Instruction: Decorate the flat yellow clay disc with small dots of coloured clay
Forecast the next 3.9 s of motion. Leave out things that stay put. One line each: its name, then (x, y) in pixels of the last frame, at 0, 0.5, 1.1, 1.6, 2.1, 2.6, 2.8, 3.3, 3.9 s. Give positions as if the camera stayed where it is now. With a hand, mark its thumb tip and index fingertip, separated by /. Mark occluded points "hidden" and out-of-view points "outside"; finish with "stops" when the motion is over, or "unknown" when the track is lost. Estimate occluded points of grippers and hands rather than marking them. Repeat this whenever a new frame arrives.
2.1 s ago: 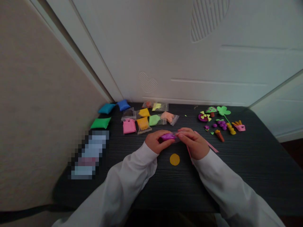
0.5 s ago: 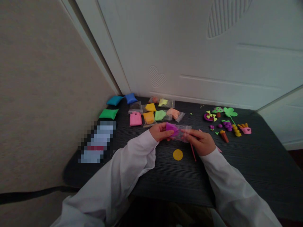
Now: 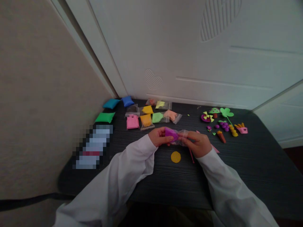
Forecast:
clear bag of purple clay: (174, 135) (174, 133) (171, 135) (172, 135) (171, 134) (171, 133) (171, 133) (171, 133) (168, 129)
left hand: (174, 139)/(174, 134) (174, 139)/(174, 134) (174, 141)/(174, 135) (174, 139)/(173, 135) (174, 138)/(173, 134) (174, 138)/(173, 134) (174, 137)/(173, 134) (172, 136)/(172, 132) (168, 129)/(167, 127)
right hand: (182, 139)/(177, 135) (181, 139)/(176, 136) (180, 141)/(177, 137) (179, 141)/(176, 137) (178, 140)/(176, 137) (178, 140)/(176, 137) (179, 140)/(176, 137) (181, 139)/(178, 136) (192, 131)/(188, 128)

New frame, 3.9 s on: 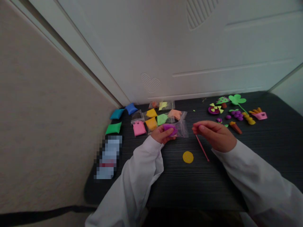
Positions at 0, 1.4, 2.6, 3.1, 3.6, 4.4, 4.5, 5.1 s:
clear bag of purple clay: (174, 129) (170, 124) (163, 127) stops
small pinch of purple clay: (196, 129) (193, 130) (187, 134) (184, 135) (185, 135) (185, 135) (185, 135) (189, 133)
left hand: (174, 130)/(173, 127) (172, 129)/(168, 118) (182, 138)/(184, 135) (183, 140)/(185, 137) (184, 138)/(185, 137) (183, 137)/(184, 136) (183, 137)/(185, 135) (182, 135)/(182, 134)
right hand: (199, 128)/(194, 125) (193, 129)/(192, 131) (189, 134)/(186, 135) (190, 139)/(185, 137) (189, 139)/(186, 137) (189, 139)/(186, 137) (189, 138)/(186, 136) (192, 137)/(190, 134)

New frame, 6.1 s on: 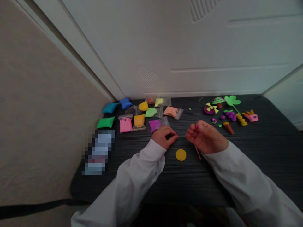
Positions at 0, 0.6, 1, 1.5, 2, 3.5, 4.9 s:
right hand: (198, 128)/(199, 127) (199, 129)/(201, 124) (196, 126)/(194, 120) (203, 127)/(200, 125) (204, 126)/(201, 129) (197, 129)/(194, 122) (194, 129)/(191, 120)

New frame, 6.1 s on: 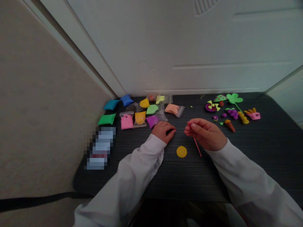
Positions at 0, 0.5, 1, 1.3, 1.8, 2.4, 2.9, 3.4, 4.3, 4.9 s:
small pinch of purple clay: (190, 125) (190, 128) (190, 131) (187, 134) (185, 135) (184, 138) (184, 136) (183, 136) (183, 135) (184, 132)
left hand: (176, 131)/(176, 130) (176, 131)/(176, 130) (175, 129)/(175, 128) (174, 128)/(174, 128) (182, 135)/(186, 134) (185, 138)/(185, 138) (184, 137)/(185, 136) (184, 138)/(184, 137) (184, 137)/(184, 137) (180, 130)/(186, 132)
right hand: (192, 126)/(190, 124) (193, 127)/(193, 127) (192, 133)/(189, 130) (189, 137)/(185, 134) (189, 140)/(186, 135) (186, 143)/(184, 137) (187, 140)/(183, 136) (187, 141)/(182, 137) (187, 141)/(183, 136) (189, 137)/(186, 134)

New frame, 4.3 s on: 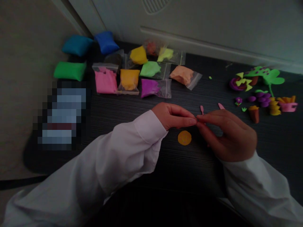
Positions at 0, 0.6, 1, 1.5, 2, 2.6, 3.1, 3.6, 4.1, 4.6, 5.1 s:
small pinch of purple clay: (196, 118) (199, 114) (198, 112) (199, 115) (198, 117) (198, 116) (213, 117) (205, 113) (211, 114) (211, 120) (207, 115)
left hand: (198, 122)/(197, 121) (197, 111)/(203, 114) (199, 113)/(201, 119) (197, 118)/(203, 121) (198, 123)/(202, 122) (196, 118)/(196, 119) (185, 108)/(184, 108) (183, 111)/(182, 109) (187, 111)/(185, 110) (185, 112)/(190, 107) (185, 111)/(194, 101)
right hand: (200, 128)/(197, 120) (203, 123)/(202, 117) (202, 122)/(201, 113) (201, 123)/(200, 116) (198, 124)/(198, 118) (200, 125)/(199, 119) (212, 122)/(214, 120) (208, 119)/(208, 116) (211, 121)/(215, 118) (210, 126)/(216, 118) (210, 124)/(207, 112)

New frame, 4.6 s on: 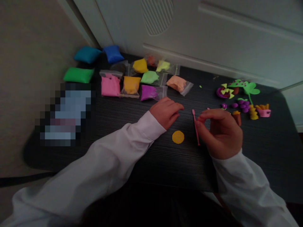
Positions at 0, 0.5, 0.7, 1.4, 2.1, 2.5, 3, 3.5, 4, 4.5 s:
small pinch of purple clay: (198, 120) (195, 115) (195, 118) (196, 119) (184, 122) hidden hidden hidden hidden hidden
left hand: (179, 115)/(182, 110) (178, 113)/(186, 105) (179, 113)/(183, 109) (181, 117)/(179, 115) (175, 115)/(179, 112) stops
right hand: (198, 125)/(201, 117) (197, 124)/(194, 112) (199, 124)/(195, 117) (197, 125)/(196, 121) (185, 124)/(189, 123) (191, 128)/(192, 122) (200, 130)/(199, 126) (197, 134)/(193, 128) (196, 134)/(191, 125) (195, 134)/(190, 126)

